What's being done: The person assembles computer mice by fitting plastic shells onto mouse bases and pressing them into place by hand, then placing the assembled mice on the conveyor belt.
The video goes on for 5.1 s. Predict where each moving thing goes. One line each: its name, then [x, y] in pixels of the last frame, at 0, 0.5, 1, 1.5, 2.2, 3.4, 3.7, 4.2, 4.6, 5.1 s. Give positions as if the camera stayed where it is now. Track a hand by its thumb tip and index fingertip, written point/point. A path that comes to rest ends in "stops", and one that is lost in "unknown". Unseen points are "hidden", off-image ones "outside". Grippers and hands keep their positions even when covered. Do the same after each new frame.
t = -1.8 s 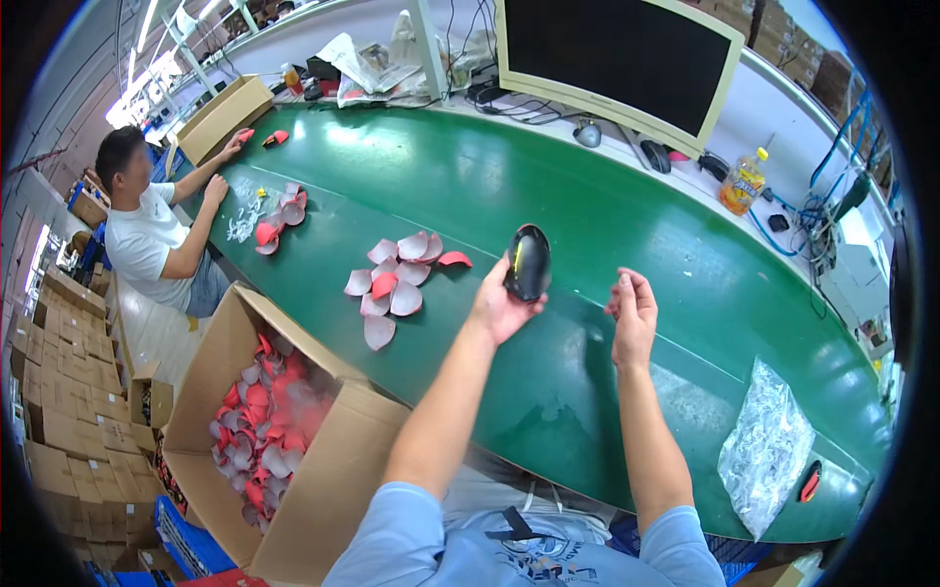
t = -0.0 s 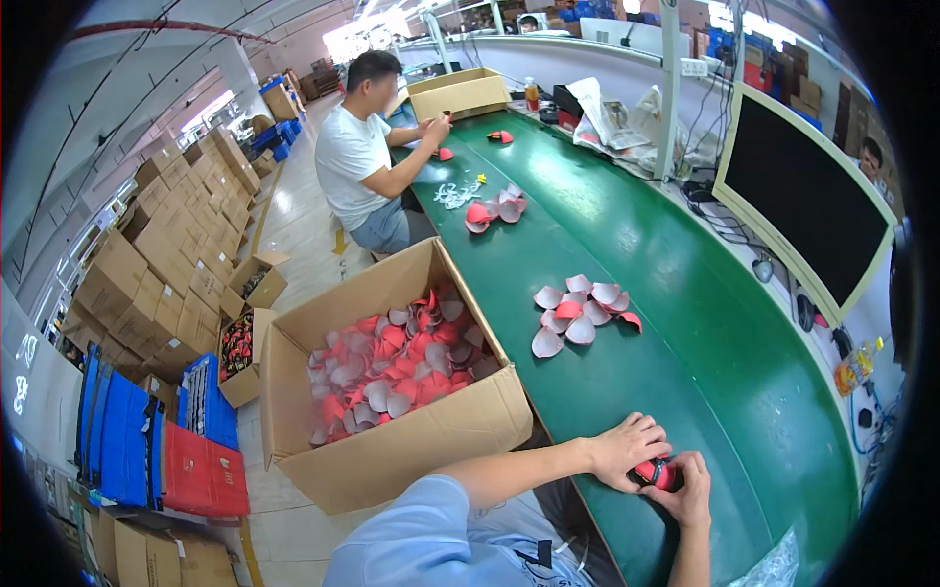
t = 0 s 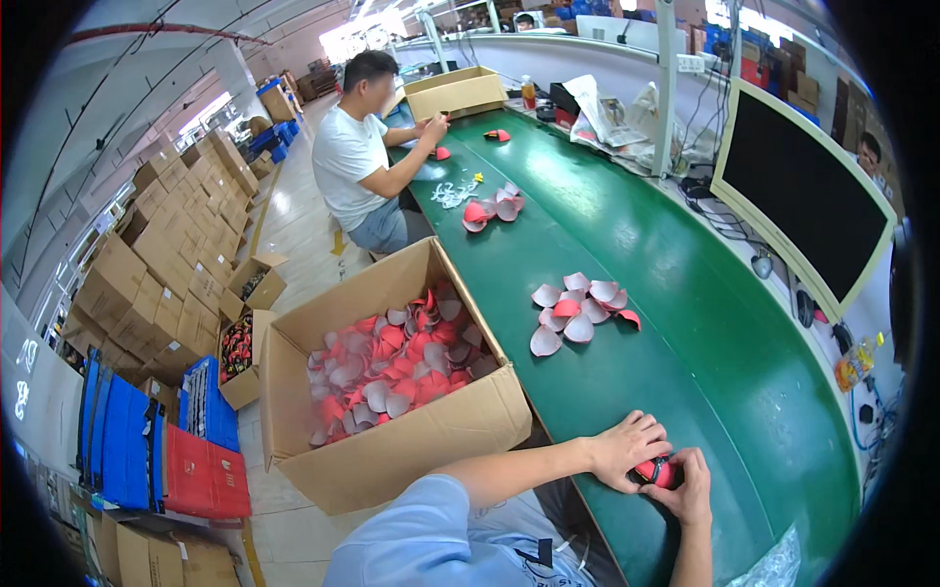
red and black mouse body: [655, 473] [642, 487] [640, 479] [620, 488] [623, 488] [627, 504] [632, 497] [615, 498] [626, 491] [620, 500]
red curved mouse cover: [668, 475] [652, 492] [658, 487] [619, 519] [619, 516] [637, 509] [646, 502] [629, 509] [638, 503] [634, 512]
left hand: [635, 485]/[663, 446] [626, 497]/[655, 465] [625, 498]/[660, 457] [604, 514]/[620, 503] [609, 516]/[608, 507] [621, 507]/[614, 512] [641, 492]/[630, 494] [600, 526]/[640, 478] [612, 510]/[643, 469] [606, 512]/[640, 478]
right hand: [639, 488]/[671, 464] [629, 507]/[663, 486] [637, 498]/[660, 472] [625, 524]/[633, 511] [616, 524]/[632, 505] [618, 518]/[654, 488] [633, 510]/[658, 489] [630, 534]/[663, 503] [621, 511]/[650, 485] [620, 519]/[647, 495]

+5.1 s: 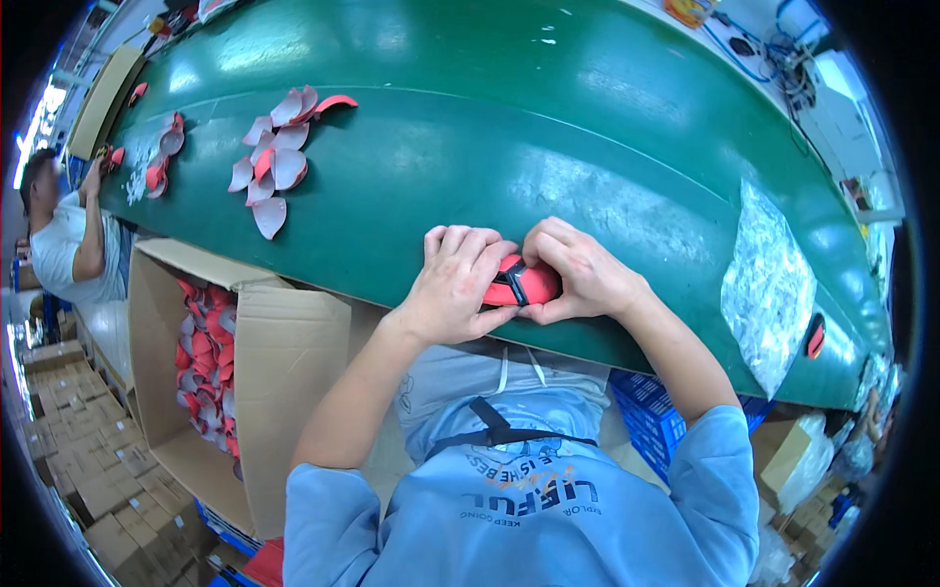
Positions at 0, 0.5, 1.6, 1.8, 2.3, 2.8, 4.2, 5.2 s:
red and black mouse body: [510, 283] [512, 291] [497, 276] [492, 285] [500, 304] [499, 271] [517, 292] [531, 323]
left hand: [510, 303]/[509, 242] [512, 313]/[512, 252] [508, 321]/[505, 297] [503, 321]/[503, 312] [502, 344]/[506, 329] [503, 309]/[496, 288] [524, 312]/[495, 286] [516, 282]/[528, 299]
right hand: [530, 301]/[534, 256] [534, 314]/[537, 270] [537, 314]/[536, 293] [539, 317]/[535, 300] [545, 335]/[538, 322] [522, 307]/[533, 290] [535, 309]/[557, 289] [592, 284]/[554, 262]

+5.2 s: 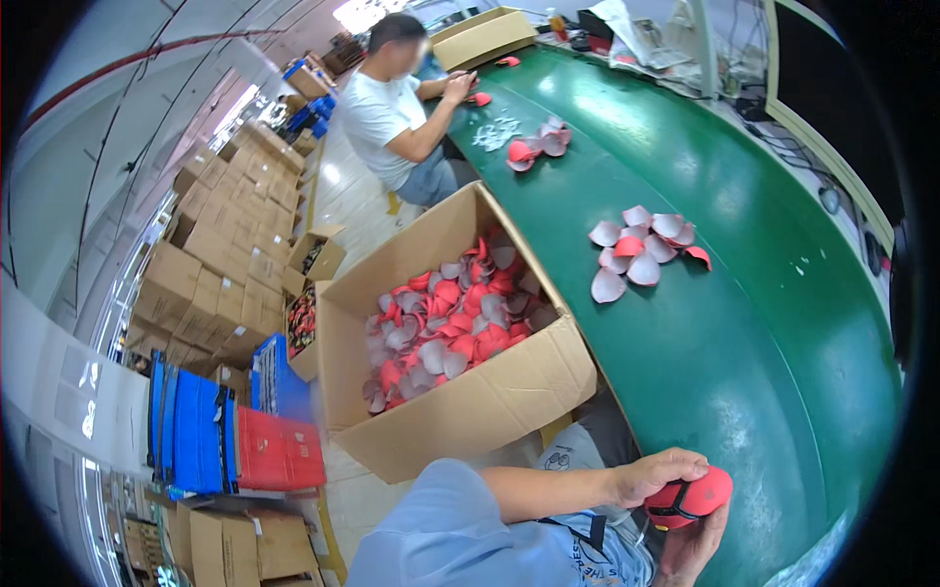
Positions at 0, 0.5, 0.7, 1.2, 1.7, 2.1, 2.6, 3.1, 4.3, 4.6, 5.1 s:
red and black mouse body: [676, 502] [653, 509] [703, 466] [687, 490] [677, 503] [668, 515] [673, 511] [711, 465] [649, 459] [628, 474] [687, 442]
red curved mouse cover: [705, 490] [676, 509] [693, 471] [670, 474] [655, 486] [646, 498] [648, 492] [679, 474] hidden hidden hidden
left hand: [699, 470]/[694, 486] [671, 479]/[676, 492] [691, 474]/[714, 451] [652, 509]/[667, 501] [633, 517]/[652, 512] [622, 531]/[645, 524] [636, 530]/[648, 523] [674, 438]/[700, 454] [657, 408]/[685, 469] [652, 457]/[658, 485] [691, 401]/[710, 444]
right hand: [724, 509]/[717, 478] [695, 517]/[677, 500] [692, 484]/[695, 471] [657, 517]/[676, 505] [643, 531]/[662, 514] [659, 538]/[663, 523] [657, 538]/[664, 523] [682, 499]/[701, 472] [640, 509]/[649, 509] [635, 500]/[635, 509] [664, 494]/[675, 490]

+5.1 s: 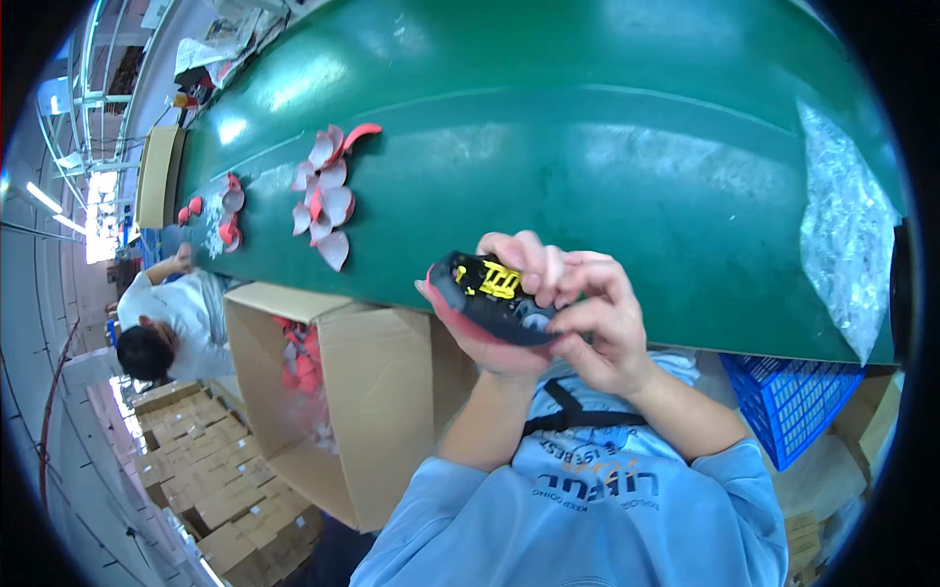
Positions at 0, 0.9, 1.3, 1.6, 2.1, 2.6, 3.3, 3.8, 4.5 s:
red and black mouse body: [489, 299] [582, 250] [569, 271] [584, 290] [579, 328] [574, 288] [540, 305] [562, 326] [563, 370]
red curved mouse cover: hidden [622, 248] [613, 284] [614, 289] [617, 297] [619, 305] [562, 297] [556, 291] [597, 363]
left hand: [425, 282]/[509, 274] [576, 260]/[540, 224] [595, 283]/[557, 230] [578, 336]/[570, 316] [561, 366]/[559, 363] [583, 311]/[570, 278] [550, 310]/[540, 308] [511, 290]/[555, 271] [564, 378]/[567, 363]
right hand: [546, 346]/[553, 330] [619, 277]/[617, 213] [615, 287]/[610, 249] [626, 335]/[616, 305] [630, 359]/[632, 339] [609, 312]/[616, 299] [600, 301]/[583, 253] [590, 296]/[560, 294] [622, 368]/[601, 372]

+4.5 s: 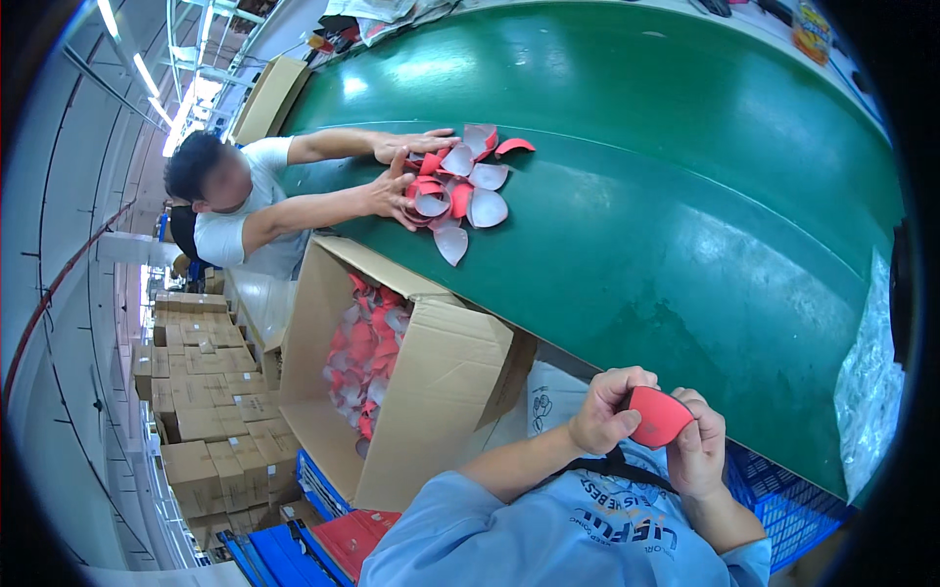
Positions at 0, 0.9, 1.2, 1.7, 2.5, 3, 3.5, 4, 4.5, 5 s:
red and black mouse body: [640, 411] [667, 389] [648, 400] [747, 350] [624, 482] [669, 306] [669, 304] [669, 304] [669, 313] [674, 314]
red curved mouse cover: [660, 417] [658, 361] [647, 366] [758, 354] hidden hidden [733, 405] [726, 398] [696, 316] [702, 320]
left hand: [634, 420]/[631, 410] [622, 337]/[655, 326] [610, 320]/[644, 327] [732, 367]/[730, 352] [631, 469]/[632, 488] [662, 328]/[676, 270] [703, 402]/[731, 390] [702, 399]/[720, 385] [658, 342]/[670, 288] [659, 342]/[674, 290]
right hand: [680, 426]/[656, 427] [703, 365]/[675, 362] [703, 390]/[674, 386] [731, 433]/[763, 377] [648, 511]/[683, 492] [747, 351]/[775, 360] [799, 455]/[802, 371] [741, 423]/[729, 347] [694, 342]/[693, 285] [698, 348]/[702, 289]

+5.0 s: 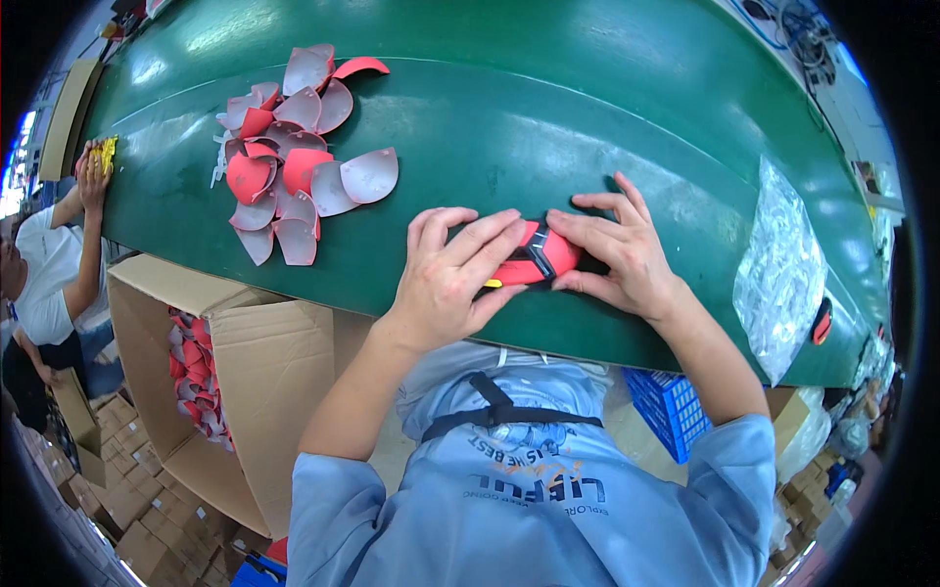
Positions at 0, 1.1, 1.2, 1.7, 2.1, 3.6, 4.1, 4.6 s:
red and black mouse body: [523, 255] [567, 252] [581, 253] [514, 226] [562, 248] hidden hidden [520, 246]
red curved mouse cover: [560, 252] [586, 246] [584, 246] [577, 245] [571, 244] hidden hidden [554, 248]
left hand: [510, 286]/[518, 227] [561, 300]/[578, 245] [583, 289]/[594, 217] [649, 222]/[621, 141] [546, 275]/[567, 243] [551, 279]/[566, 252] [546, 280]/[566, 259] [513, 270]/[515, 195]
right hand: [561, 283]/[553, 219] [574, 274]/[577, 214] [572, 273]/[572, 215] [563, 253]/[580, 196] [563, 270]/[561, 206] [517, 246]/[504, 171] [512, 248]/[506, 213] [541, 281]/[544, 217]

